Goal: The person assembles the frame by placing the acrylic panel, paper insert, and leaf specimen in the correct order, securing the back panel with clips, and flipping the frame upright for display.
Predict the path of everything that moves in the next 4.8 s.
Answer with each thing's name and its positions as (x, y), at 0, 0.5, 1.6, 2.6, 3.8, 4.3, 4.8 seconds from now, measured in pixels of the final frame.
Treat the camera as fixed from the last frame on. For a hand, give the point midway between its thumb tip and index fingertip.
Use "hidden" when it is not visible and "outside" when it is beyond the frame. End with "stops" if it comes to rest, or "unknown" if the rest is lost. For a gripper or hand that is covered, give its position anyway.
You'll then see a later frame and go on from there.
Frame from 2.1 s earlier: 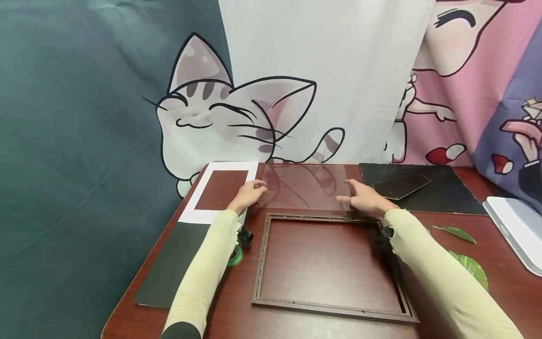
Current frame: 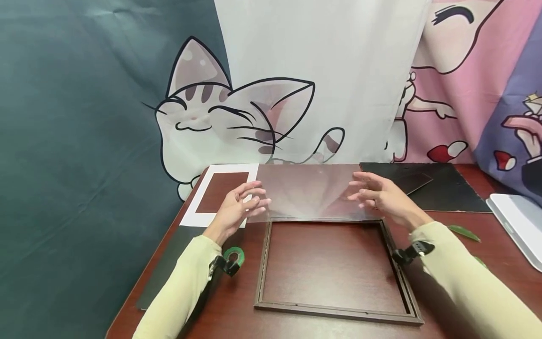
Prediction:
clear acrylic panel: (310, 192) (330, 240) (332, 263) (324, 255) (319, 232) (319, 227) (319, 227)
brown wooden picture frame: (332, 267) (332, 267) (332, 267) (327, 255) (320, 232) stops
left hand: (260, 191) (272, 250) (268, 264) (264, 254) (263, 235) (247, 215) (191, 205)
right hand: (354, 184) (385, 232) (382, 257) (379, 255) (369, 229) (367, 227) (370, 220)

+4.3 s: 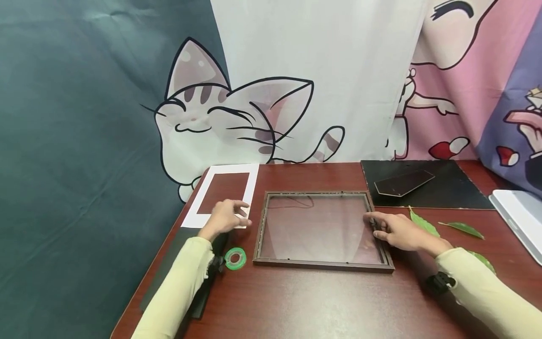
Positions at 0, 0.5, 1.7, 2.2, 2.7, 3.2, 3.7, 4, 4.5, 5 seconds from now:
white paper mat: (223, 193) (223, 193) (224, 193) (225, 192) (228, 188) (245, 164) (303, 199) (315, 216) (324, 212) (319, 214)
left hand: (248, 216) (192, 206) (193, 209) (197, 201) (198, 194) (211, 176) (258, 190) (271, 198) (264, 194) (267, 218)
right hand: (369, 225) (371, 219) (372, 217) (372, 215) (375, 214) (376, 205) (391, 162) (376, 175) (370, 195) (365, 211)

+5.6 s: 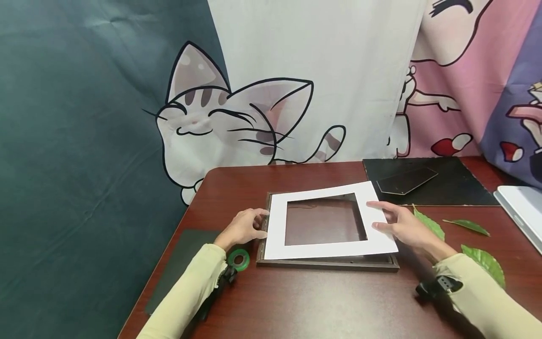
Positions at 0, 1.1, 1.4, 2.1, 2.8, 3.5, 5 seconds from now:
medium light green leaf: (429, 224) (429, 224) (429, 224) (427, 225) (401, 218) (397, 210) (313, 214)
right hand: (370, 214) (360, 226) (365, 229) (418, 208) (425, 212) (414, 194) (335, 207)

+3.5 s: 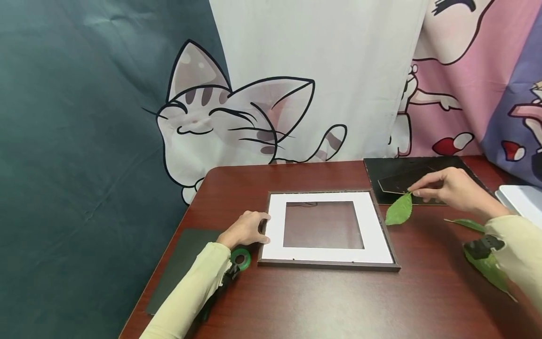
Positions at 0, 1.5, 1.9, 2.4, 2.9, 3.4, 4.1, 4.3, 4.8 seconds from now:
medium light green leaf: (400, 210) (314, 213) (307, 210) stops
small dark green leaf: (468, 224) (468, 224) (468, 224) (468, 224) hidden hidden (410, 192) (389, 199) (333, 216)
right hand: (416, 194) (336, 206) (331, 204) (340, 204) (423, 215) (452, 221) (419, 196) (393, 196) (349, 212)

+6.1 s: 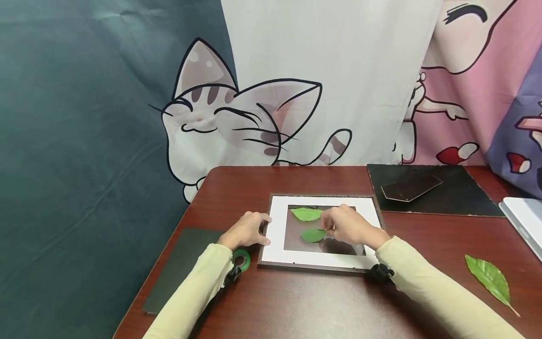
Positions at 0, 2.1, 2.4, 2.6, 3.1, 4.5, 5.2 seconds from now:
large veined green leaf: (489, 277) hidden (461, 250) (429, 244) (359, 222) (343, 231) (341, 227)

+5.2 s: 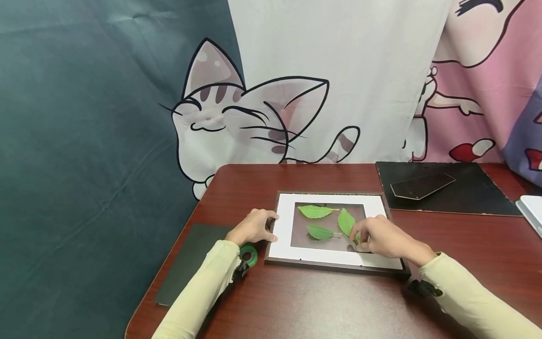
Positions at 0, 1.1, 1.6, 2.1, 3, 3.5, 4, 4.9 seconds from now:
black back panel with stand: (443, 188) (443, 188) hidden hidden (459, 128) (420, 128) (396, 136) (373, 160)
left hand: (277, 230) (277, 229) (277, 230) (277, 230) (284, 219) (334, 170) (327, 160) (290, 170)
right hand: (356, 245) (431, 188) unknown

